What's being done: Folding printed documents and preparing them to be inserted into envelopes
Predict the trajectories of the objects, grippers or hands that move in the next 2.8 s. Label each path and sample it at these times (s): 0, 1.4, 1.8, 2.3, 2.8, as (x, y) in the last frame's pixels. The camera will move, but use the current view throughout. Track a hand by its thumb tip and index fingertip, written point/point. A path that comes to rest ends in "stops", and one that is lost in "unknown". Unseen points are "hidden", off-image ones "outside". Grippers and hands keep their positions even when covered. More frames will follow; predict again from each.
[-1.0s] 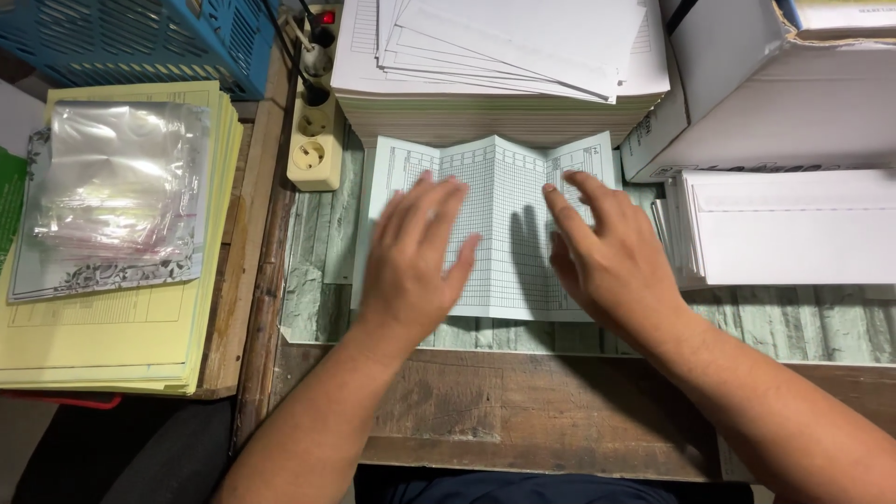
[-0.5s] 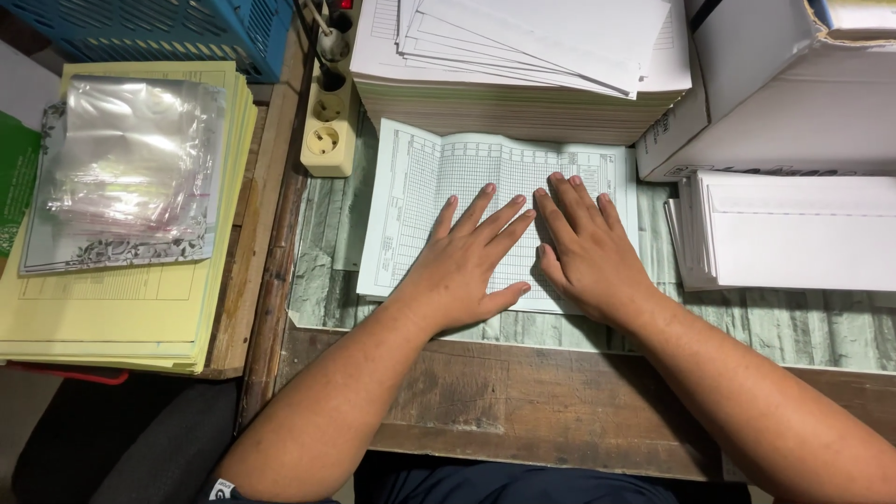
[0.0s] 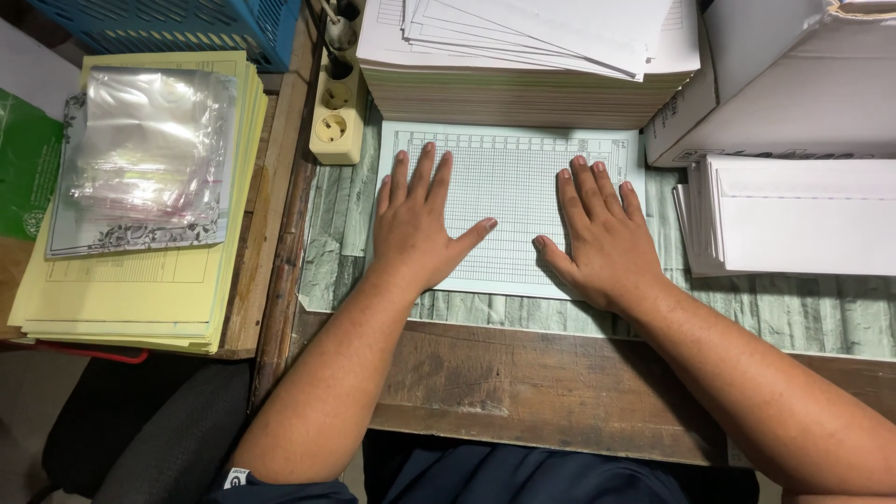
left hand: (495, 223)/(446, 158) (490, 207)/(417, 148) (532, 237)/(516, 169) (488, 213)/(433, 154) (464, 190)/(420, 139)
right hand: (537, 239)/(561, 176) (536, 239)/(575, 174) (536, 242)/(575, 175) (536, 240)/(576, 175) (575, 217)/(592, 164)

